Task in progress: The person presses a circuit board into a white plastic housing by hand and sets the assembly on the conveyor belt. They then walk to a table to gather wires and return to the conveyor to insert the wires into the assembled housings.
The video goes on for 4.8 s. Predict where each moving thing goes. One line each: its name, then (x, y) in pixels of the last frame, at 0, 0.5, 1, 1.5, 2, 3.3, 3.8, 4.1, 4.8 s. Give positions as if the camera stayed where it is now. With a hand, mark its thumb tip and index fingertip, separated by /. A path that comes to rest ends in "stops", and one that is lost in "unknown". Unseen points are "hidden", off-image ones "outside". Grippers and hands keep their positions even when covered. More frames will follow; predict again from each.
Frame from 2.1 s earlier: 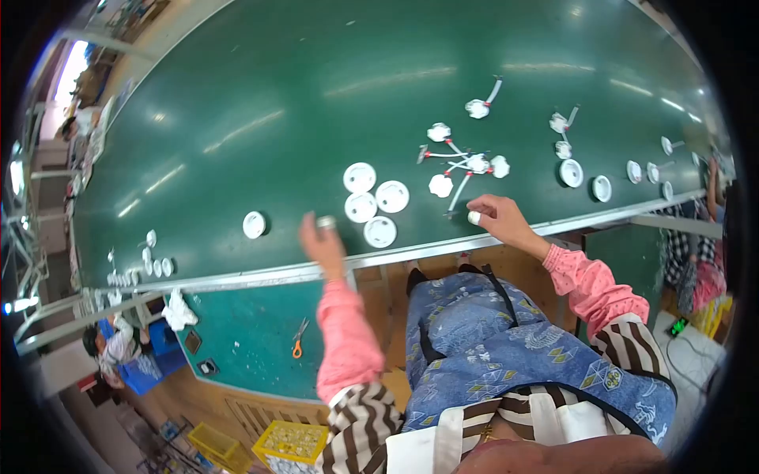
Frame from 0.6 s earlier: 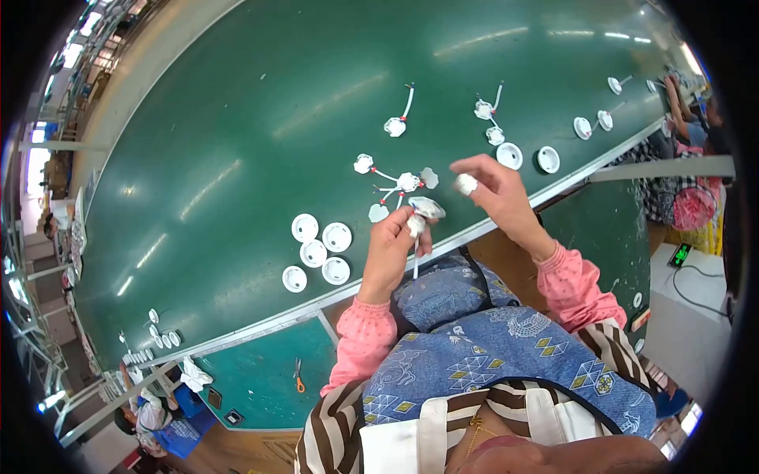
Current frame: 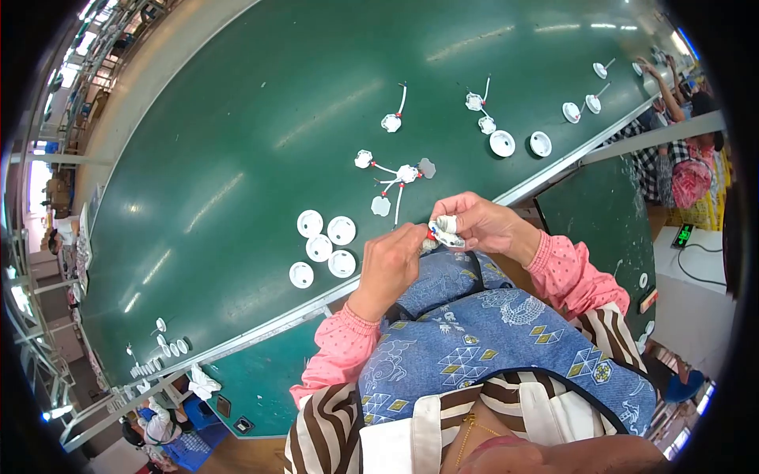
white round plastic housing: (340, 230) (340, 230) (340, 230) (350, 228) (372, 223) (396, 244) (442, 268) (471, 273) (466, 268)
LED circuit board with white wire: (447, 233) (438, 232) (417, 234) (469, 220) (455, 209) (400, 247) (454, 277) (486, 280) (470, 268)
left hand: (417, 241)/(426, 230) (376, 265)/(379, 252) (350, 269)/(348, 250) (358, 242)/(347, 217) (378, 240)/(360, 211) (417, 262)/(391, 222) (445, 287)/(443, 249) (472, 291)/(475, 256) (474, 282)/(471, 249)
right hand: (441, 222)/(437, 227) (439, 217)/(432, 217) (432, 215)/(429, 213) (469, 210)/(463, 208) (455, 204)/(450, 202) (407, 254)/(404, 241) (483, 287)/(488, 276) (506, 299)/(505, 295) (486, 340)/(487, 339)

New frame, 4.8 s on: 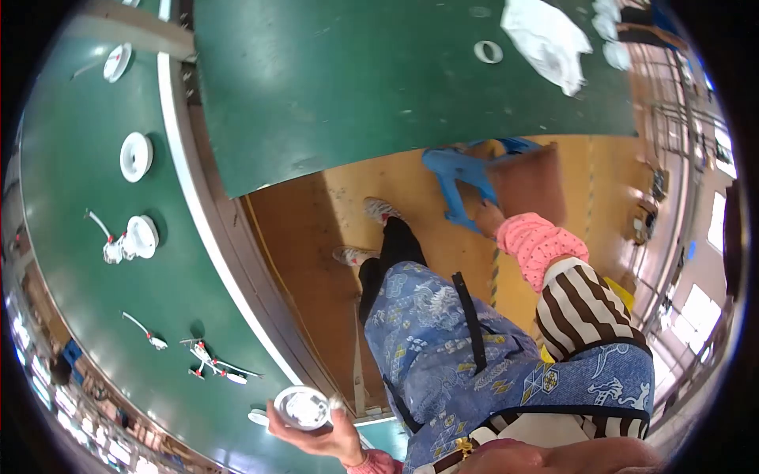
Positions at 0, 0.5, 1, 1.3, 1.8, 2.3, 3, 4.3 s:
white round plastic housing: (302, 409) (275, 422) (267, 468) (235, 461) (225, 460) outside (271, 469) (286, 466)
LED circuit board with white wire: (302, 409) (275, 422) (275, 465) (249, 458) (234, 447) (271, 469) (277, 458) (296, 460)
blue plastic stool with brown cushion: (492, 185) (494, 188) (435, 195) hidden hidden hidden hidden hidden
left hand: (329, 403)/(272, 403) (297, 416)/(253, 420) (289, 458)/(255, 463) (264, 456)/(231, 455) (250, 442)/(218, 450) (282, 454)/outside (289, 444)/outside (319, 453)/(268, 453)
right hand: (484, 227)/(484, 222) (492, 231)/(492, 221) (458, 237)/(456, 229) (453, 242)/(450, 235) (269, 442)/(261, 441) (283, 458)/(263, 450) (284, 460)/(266, 447) (297, 451)/(287, 460)

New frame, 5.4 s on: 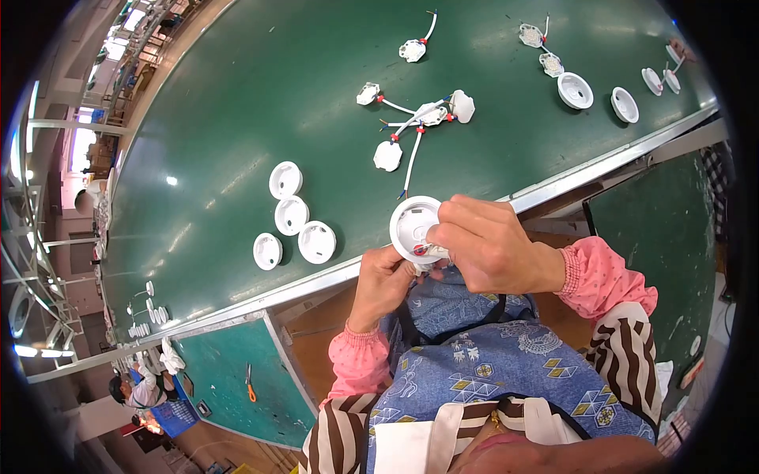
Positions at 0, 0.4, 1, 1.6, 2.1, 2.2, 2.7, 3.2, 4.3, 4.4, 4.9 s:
white round plastic housing: (417, 229) (423, 243) (452, 266) (449, 253) (449, 256) (447, 251) (445, 245) (439, 245) (417, 255) (419, 259) (409, 261)
LED circuit board with white wire: (434, 245) (438, 252) (466, 261) (459, 249) (459, 252) (456, 247) (450, 239) (445, 237) (428, 250) (428, 255) (415, 261)
left hand: (427, 259)/(435, 251) (428, 271)/(435, 269) (433, 286)/(448, 295) (445, 280)/(452, 294) (444, 282)/(456, 291) (446, 284)/(459, 290) (439, 280)/(447, 263) (424, 275)/(432, 258) (408, 280)/(422, 274) (403, 283)/(417, 274) (399, 289)/(379, 244)
right hand: (450, 254)/(444, 241) (455, 261)/(436, 241) (459, 288)/(428, 254) (437, 263)/(426, 239) (432, 268)/(428, 252) (429, 261)/(427, 249) (422, 252)/(421, 240) (416, 250)/(418, 242) (406, 285)/(391, 239) (413, 295)/(393, 239) (422, 288)/(382, 234)

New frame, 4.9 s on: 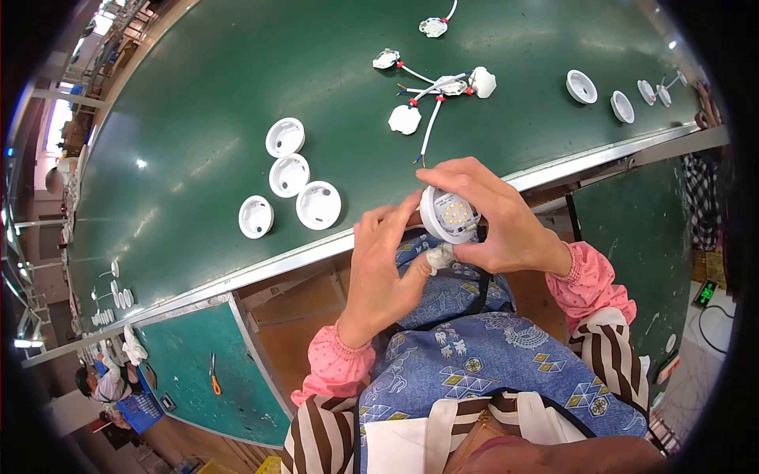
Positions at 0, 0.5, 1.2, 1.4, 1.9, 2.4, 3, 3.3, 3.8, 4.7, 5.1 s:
white round plastic housing: (448, 213) (449, 206) (441, 210) (444, 204) (441, 204) (450, 194) (438, 194) (433, 196) (442, 204) (445, 204) (471, 201)
LED circuit board with white wire: (455, 213) (455, 208) (455, 202) (455, 201) (451, 199) (447, 197) (437, 197) (432, 195) (439, 207) (443, 204) (479, 192)
left hand: (427, 251)/(414, 194) (436, 230)/(444, 224) (426, 243)/(438, 225) (421, 237)/(433, 220) (431, 241)/(396, 177) (436, 231)/(408, 166) (431, 211)/(414, 173) (422, 206)/(409, 174) (427, 206)/(422, 178) (430, 202)/(429, 169) (435, 218)/(443, 202)
right hand: (455, 247)/(425, 178) (437, 211)/(426, 180) (429, 211)/(425, 203) (427, 214)/(430, 192) (426, 238)/(409, 180) (481, 208)/(475, 183) (465, 199)/(463, 187) (463, 190)/(466, 172) (463, 198)/(450, 177) (455, 188)/(449, 178) (469, 189)/(449, 172)

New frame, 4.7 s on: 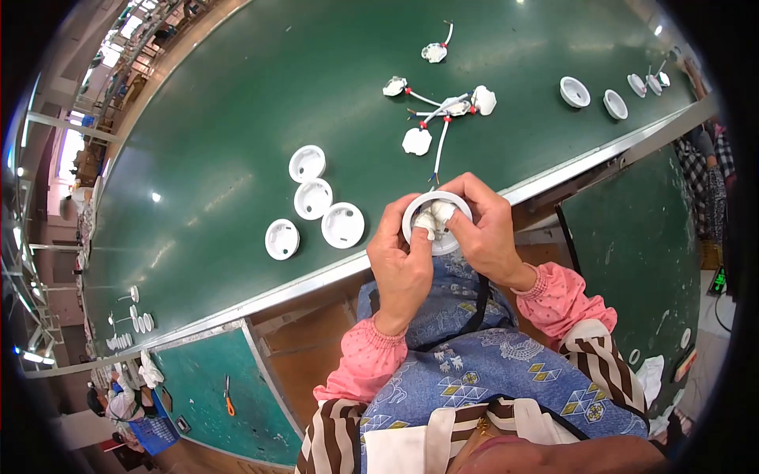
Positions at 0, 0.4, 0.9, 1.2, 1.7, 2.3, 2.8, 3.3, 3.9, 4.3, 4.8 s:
white round plastic housing: (435, 223) (460, 217) (447, 223) (443, 209) (419, 186) (378, 180) (412, 171) (434, 181) (501, 107) (530, 76) (530, 76)
LED circuit board with white wire: (435, 224) (466, 209) hidden hidden hidden hidden hidden hidden hidden hidden hidden
tangled bunch of wired LED boards: (453, 111) (453, 111) (453, 111) (453, 111) (453, 111) (491, 111) (578, 126) (588, 124) (607, 103) (622, 103) (622, 103)
left hand: (423, 223)/(420, 193) (429, 237)/(435, 222) (425, 230)/(437, 222) (427, 237)/(438, 227) (388, 208)/(400, 202) (352, 205)/(362, 197) (386, 191)/(396, 186) (406, 201)/(415, 193) (523, 79)/(518, 77) (450, 81)/(463, 61) (320, 222)/(305, 173)
right hand: (444, 208)/(439, 199) (456, 207)/(439, 194) (444, 198)/(430, 209) (436, 191)/(431, 193) (456, 178)/(446, 142) (511, 108)/(501, 101) (594, 125)/(589, 116) (576, 140)/(567, 128) (617, 96)/(612, 77) (594, 136)/(585, 122) (506, 188)/(489, 183)

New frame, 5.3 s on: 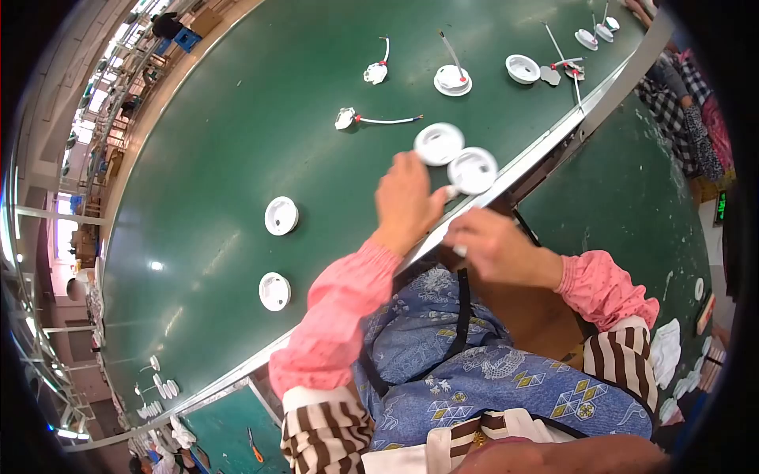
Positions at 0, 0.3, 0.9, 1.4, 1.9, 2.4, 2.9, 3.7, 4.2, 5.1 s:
white round plastic housing: (274, 292) (274, 292) (274, 292) (274, 292) (274, 292) (274, 292) (274, 292) (284, 281) (340, 264) (361, 273)
white round plastic housing: (439, 143) (510, 79) stops
white round plastic housing: (472, 171) (554, 98) stops
LED circuit board with white wire: (345, 118) (345, 118) (409, 157) (426, 248) (429, 271) (463, 227) (473, 228) (439, 225) (396, 258) (377, 277)
left hand: (443, 192)/(420, 159) (416, 125)/(405, 100) (395, 188)/(395, 181) (409, 268)/(417, 263) (421, 282)/(431, 291) (409, 285)/(412, 279) (410, 295)/(415, 292) (304, 294)/(267, 271) (362, 283)/(323, 242) (382, 290)/(343, 244)
right hand: (469, 248)/(455, 242) (541, 145)/(529, 134) (488, 179)/(475, 176) (424, 242)/(416, 235) (423, 265)/(420, 265) (452, 219)/(445, 223) (466, 219)/(455, 220) (439, 215)/(430, 205) (391, 246)/(394, 238) (394, 270)/(376, 264)

